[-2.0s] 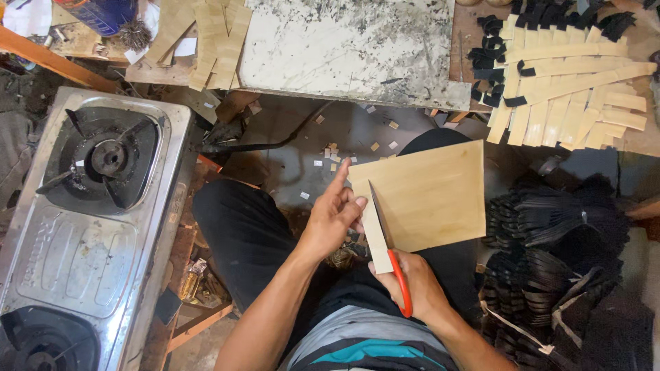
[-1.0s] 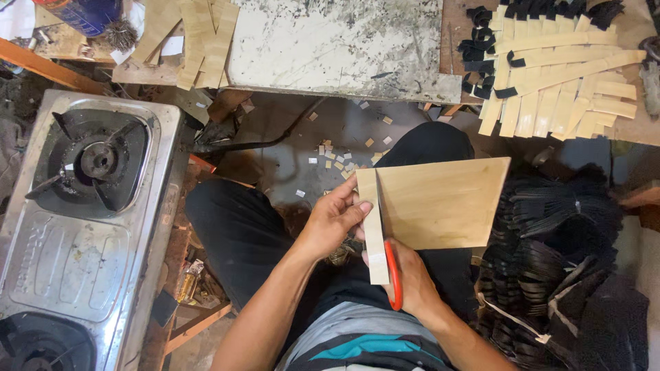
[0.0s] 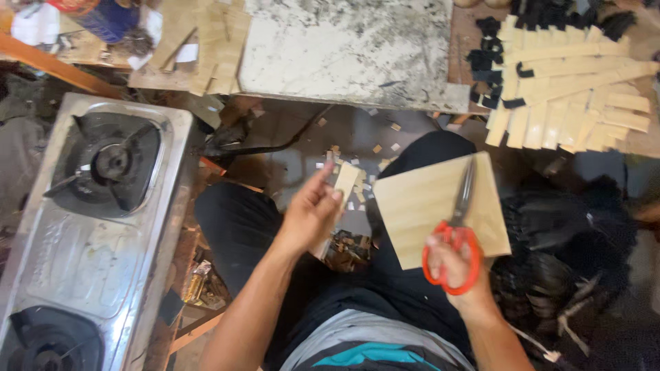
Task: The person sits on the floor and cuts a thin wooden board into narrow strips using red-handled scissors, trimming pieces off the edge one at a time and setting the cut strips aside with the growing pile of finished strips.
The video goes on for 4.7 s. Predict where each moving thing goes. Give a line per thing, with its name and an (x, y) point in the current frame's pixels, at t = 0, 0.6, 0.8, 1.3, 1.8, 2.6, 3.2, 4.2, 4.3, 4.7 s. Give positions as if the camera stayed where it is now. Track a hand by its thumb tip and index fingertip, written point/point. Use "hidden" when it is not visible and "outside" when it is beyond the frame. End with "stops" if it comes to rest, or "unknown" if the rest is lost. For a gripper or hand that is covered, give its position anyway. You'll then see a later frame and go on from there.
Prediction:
red-handled scissors: (457, 229) (455, 228) (461, 228) (454, 230) (391, 266) (387, 265) (389, 269) (386, 260) (386, 261) (388, 255)
thin tan wooden board: (440, 211) (439, 213) (442, 215) (447, 211) (354, 140) (385, 157) (390, 162) (412, 183) stops
narrow tan wooden strip: (336, 206) (212, 16) (217, 26) (227, 49) stops
left hand: (337, 192)/(336, 163) outside (227, 51)/(221, 32) (402, 239)/(409, 225) (331, 204)/(334, 174) (353, 217)/(356, 196) (357, 221)/(357, 191) (356, 215)/(349, 174) (358, 216)/(350, 175) (360, 204)/(351, 168)
right hand: (430, 241)/(430, 247) (438, 242)/(433, 244) (439, 242)/(436, 248) (431, 251)/(425, 254) (383, 292)/(389, 290) (375, 284)/(384, 279) (378, 287)/(391, 292) (375, 277)/(382, 281) stops

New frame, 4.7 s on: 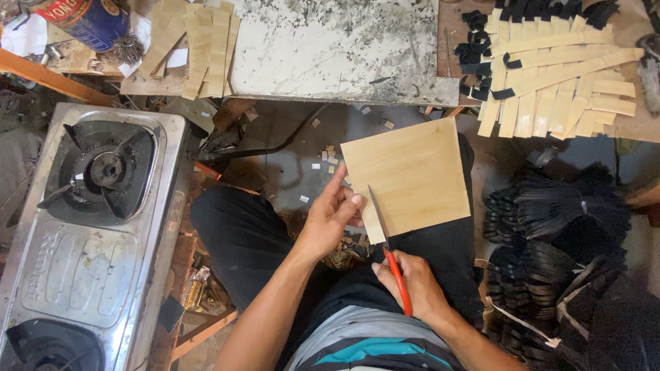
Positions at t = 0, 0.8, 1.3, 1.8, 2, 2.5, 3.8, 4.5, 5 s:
red-handled scissors: (388, 251) (382, 249) (384, 253) (390, 261) (393, 246) (390, 246) (423, 230) (421, 233) (429, 232)
thin tan wooden board: (406, 179) (409, 188) (406, 192) (402, 191) (416, 202) (430, 209) stops
narrow tan wooden strip: hidden hidden hidden hidden hidden (375, 228) (201, 43) (199, 48) (197, 51)
left hand: (357, 201)/(347, 166) (356, 202)/(346, 165) (361, 209)/(347, 168) (349, 190)/(338, 151) (361, 203)/(352, 163) (368, 213)/(361, 172) (185, 27)/outside (217, 61)/(204, 40) (396, 237)/(402, 228)
right hand: (376, 269)/(387, 277) (370, 267)/(373, 273) (370, 267)/(380, 277) (384, 278)/(389, 288) (387, 268)/(392, 274) (374, 259)/(370, 245) (407, 244)/(407, 248) (405, 249)/(405, 253) (414, 250)/(408, 253)

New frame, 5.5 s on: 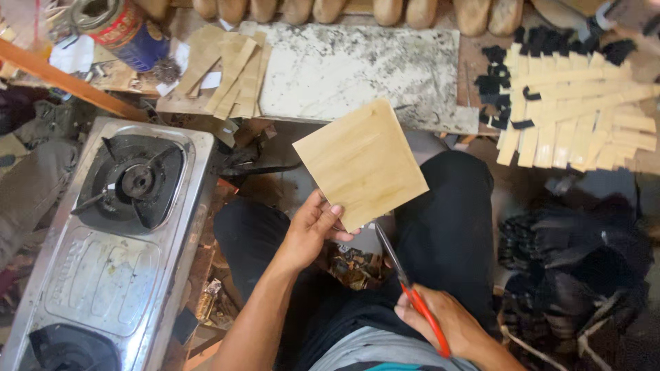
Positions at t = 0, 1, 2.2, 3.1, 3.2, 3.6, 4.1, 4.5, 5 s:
red-handled scissors: (407, 289) (400, 287) (402, 279) (406, 276) (405, 277) (411, 283) (419, 273) (400, 271) (406, 275)
thin tan wooden board: (361, 166) (390, 184) (411, 201) (424, 213) (424, 214) (422, 217) (431, 223) (420, 217) (427, 221)
left hand: (340, 207)/(346, 194) (363, 228)/(370, 216) (377, 240)/(362, 196) (378, 225)/(371, 189) (377, 227)/(371, 191) (382, 228)/(366, 181) (380, 221)/(372, 180) (368, 220)/(359, 176) (375, 227)/(364, 180)
right hand: (399, 309)/(406, 309) (389, 304)/(400, 305) (390, 294)/(400, 300) (393, 291)/(394, 293) (391, 292)/(397, 295) (395, 294)/(407, 302) (409, 294)/(414, 304) (393, 290)/(396, 292) (397, 296)/(406, 297)

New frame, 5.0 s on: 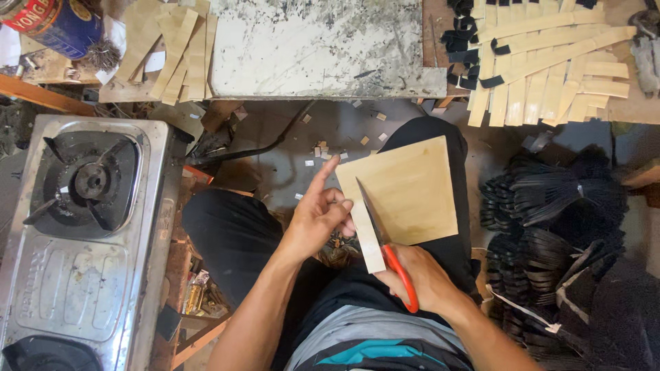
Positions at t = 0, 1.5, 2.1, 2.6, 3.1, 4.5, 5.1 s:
red-handled scissors: (386, 249) (449, 210) (418, 225) (434, 217) hidden (382, 250) (374, 256)
thin tan wooden board: (401, 194) (423, 209) (427, 207) (433, 201) (392, 178) (334, 150) (343, 158)
narrow tan wooden strip: hidden (317, 192) (174, 57) (168, 60) stops
left hand: (349, 205)/(335, 157) (312, 180)/(299, 145) (151, 26)/(143, 7) (363, 205)/(370, 198) (368, 207)/(372, 209) (333, 211)/(327, 180) (338, 217)/(336, 193)
right hand: (377, 271)/(387, 271) (427, 225)/(427, 229) (401, 242)/(407, 240) (417, 215)/(419, 213) (433, 183)/(437, 181) (371, 271)/(377, 260) (362, 277)/(370, 264)

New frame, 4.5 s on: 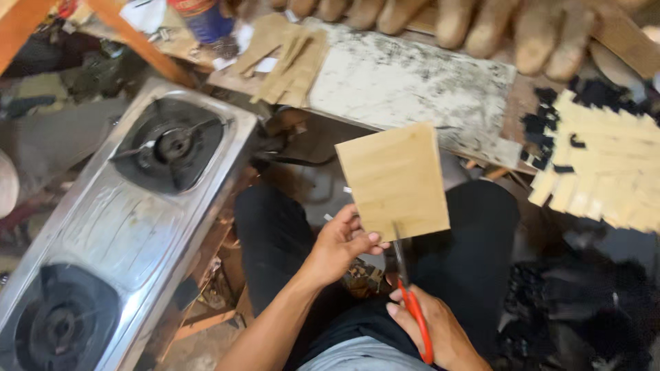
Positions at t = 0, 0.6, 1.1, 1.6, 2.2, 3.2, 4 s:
red-handled scissors: (406, 291) (399, 293) (398, 294) (397, 295) (397, 301) (398, 291) (403, 297)
thin tan wooden board: (394, 182) (399, 191) (399, 194) (400, 199) (401, 205) (412, 220) (408, 222)
left hand: (376, 236)/(377, 207) (378, 244)/(381, 221) (378, 247)/(380, 225) (378, 252)/(376, 219) (373, 239)/(360, 189) (377, 235)/(369, 195) (373, 223)/(368, 187)
right hand: (392, 308)/(398, 299) (384, 310)/(392, 300) (385, 311)/(392, 301) (384, 311)/(391, 302) (384, 315)/(392, 320) (385, 304)/(398, 315) (395, 314)/(397, 324)

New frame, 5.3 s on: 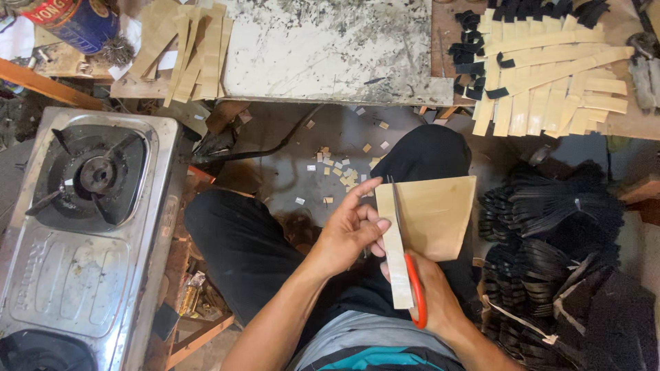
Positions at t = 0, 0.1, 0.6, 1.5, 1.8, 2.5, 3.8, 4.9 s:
red-handled scissors: (406, 257) (412, 258) (440, 241) (429, 243) (430, 244) (385, 265) stops
thin tan wooden board: (434, 216) (436, 219) (430, 220) (424, 224) (421, 224) (342, 162) (356, 176) (370, 187)
narrow tan wooden strip: (394, 245) (400, 248) (345, 206) (206, 53) stops
left hand: (385, 226)/(379, 181) (392, 227)/(385, 183) (337, 185)/(321, 149) (264, 111)/(262, 99) (397, 248)/(399, 244) (334, 204)/(334, 179) (346, 220)/(347, 189) (344, 202)/(342, 171)
right hand: (392, 274)/(391, 269) (398, 277)/(398, 274) (420, 253)/(422, 262) (411, 254)/(413, 261) (413, 259)/(414, 265) (373, 284)/(380, 277) (373, 286)/(387, 292) (372, 279)/(389, 288)

